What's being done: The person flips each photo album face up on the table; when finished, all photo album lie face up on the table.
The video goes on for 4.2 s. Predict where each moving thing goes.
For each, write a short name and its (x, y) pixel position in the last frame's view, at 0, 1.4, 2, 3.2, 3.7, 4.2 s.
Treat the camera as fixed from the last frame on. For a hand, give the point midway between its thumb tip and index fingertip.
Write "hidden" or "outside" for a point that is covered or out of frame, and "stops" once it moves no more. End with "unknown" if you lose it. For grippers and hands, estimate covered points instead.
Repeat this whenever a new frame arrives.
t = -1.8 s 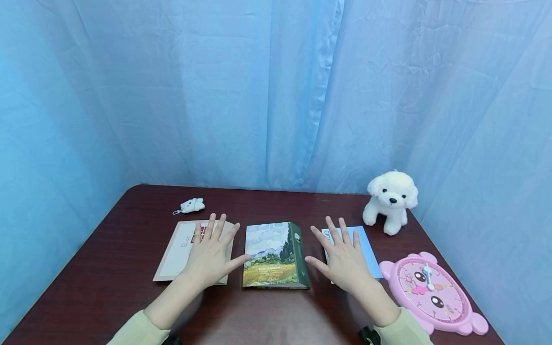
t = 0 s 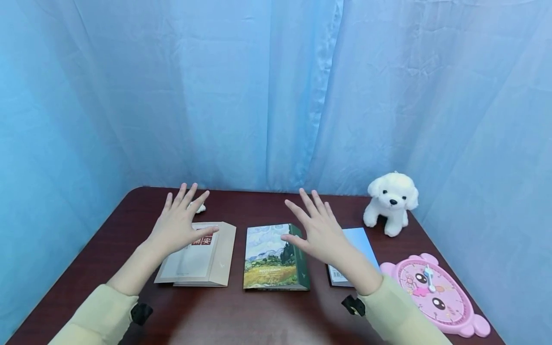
beige photo album with red characters: (198, 254) (198, 254) (199, 252) (205, 247) (212, 239) (224, 226)
left hand: (219, 209) (210, 226) (212, 228) (220, 213) (220, 205) (219, 197)
right hand: (289, 218) (228, 267) (226, 266) (230, 248) (231, 236) (230, 237)

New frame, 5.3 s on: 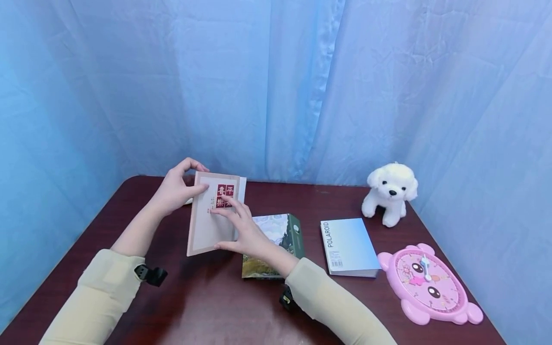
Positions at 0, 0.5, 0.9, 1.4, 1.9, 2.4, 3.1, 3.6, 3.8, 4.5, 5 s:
beige photo album with red characters: (215, 212) (206, 206) (203, 209) (204, 218) (198, 230) (197, 237) (194, 239) stops
left hand: (212, 178) (200, 172) (196, 172) (198, 185) (196, 199) (193, 207) (191, 210) (192, 213) (197, 210) (216, 207) (244, 210)
right hand: (219, 227) (230, 213) (229, 216) (230, 221) (228, 236) (228, 242) (228, 248) (232, 249) (236, 243) (263, 232) (288, 243)

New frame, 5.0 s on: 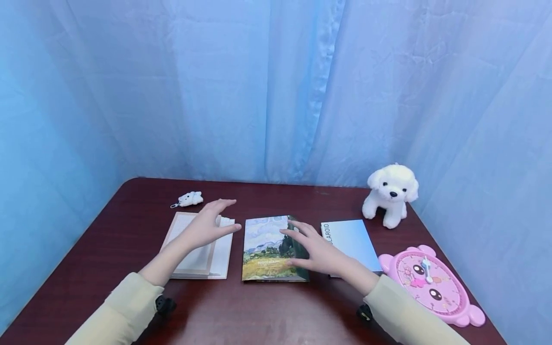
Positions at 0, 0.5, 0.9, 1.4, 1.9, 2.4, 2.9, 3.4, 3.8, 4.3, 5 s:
landscape painting photo album: (273, 248) (273, 248) (273, 248) (273, 249) (274, 248) (275, 246) (276, 238) (275, 234) (280, 231) (284, 225) (284, 225)
left hand: (244, 212) (271, 217) (282, 220) (286, 222) (287, 223) (287, 215) (283, 205) (280, 200) (277, 198) (276, 195) (276, 192)
right hand: (288, 245) (299, 258) (300, 262) (301, 259) (301, 258) (300, 252) (300, 243) (300, 240) (299, 237) (288, 243) (280, 247)

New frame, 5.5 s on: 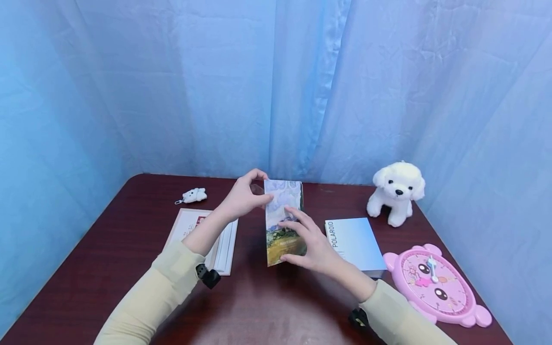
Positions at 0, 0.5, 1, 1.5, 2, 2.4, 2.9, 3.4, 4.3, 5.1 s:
landscape painting photo album: (285, 221) (280, 222) (281, 223) (279, 228) (272, 235) (272, 237) (270, 240) stops
left hand: (276, 189) (271, 189) (269, 189) (267, 196) (266, 206) (264, 212) (261, 216) (260, 216) (300, 227) (341, 243)
right hand: (284, 240) (302, 222) (302, 221) (298, 225) (293, 230) (292, 235) (290, 238) (295, 237) (348, 230) (376, 241)

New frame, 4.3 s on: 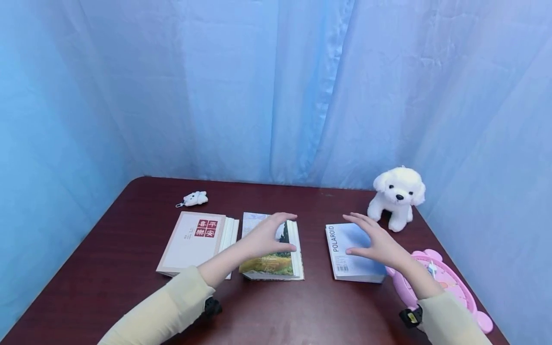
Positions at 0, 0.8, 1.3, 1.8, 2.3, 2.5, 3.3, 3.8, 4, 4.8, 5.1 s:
blue Polaroid photo album: (355, 251) (355, 251) (355, 250) (354, 248) (352, 244) (350, 242) (343, 240) (337, 237) (334, 234) (333, 229) (336, 226)
left hand: (301, 230) (341, 247) (342, 249) (337, 247) (335, 242) (335, 240) (337, 222) (336, 221) (336, 219) stops
right hand: (348, 234) (376, 245) (370, 243) (367, 240) (368, 233) (367, 230) (361, 226) (354, 224) (348, 227) (349, 222) (353, 219)

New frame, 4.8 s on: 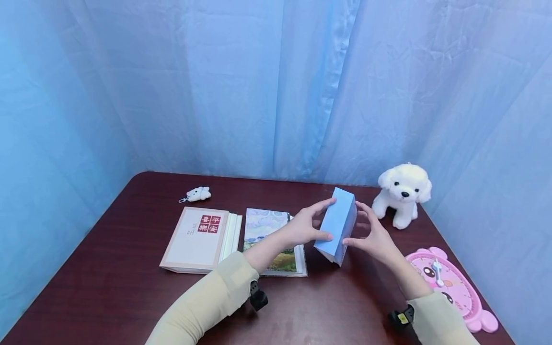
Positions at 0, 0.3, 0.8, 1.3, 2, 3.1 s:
blue Polaroid photo album: (337, 226) (340, 223) (339, 221) (342, 226) (345, 236) (343, 244)
left hand: (339, 217) (339, 214) (333, 209) (330, 211) (327, 222) (320, 233)
right hand: (353, 220) (357, 217) (360, 210) (358, 214) (359, 225) (354, 235)

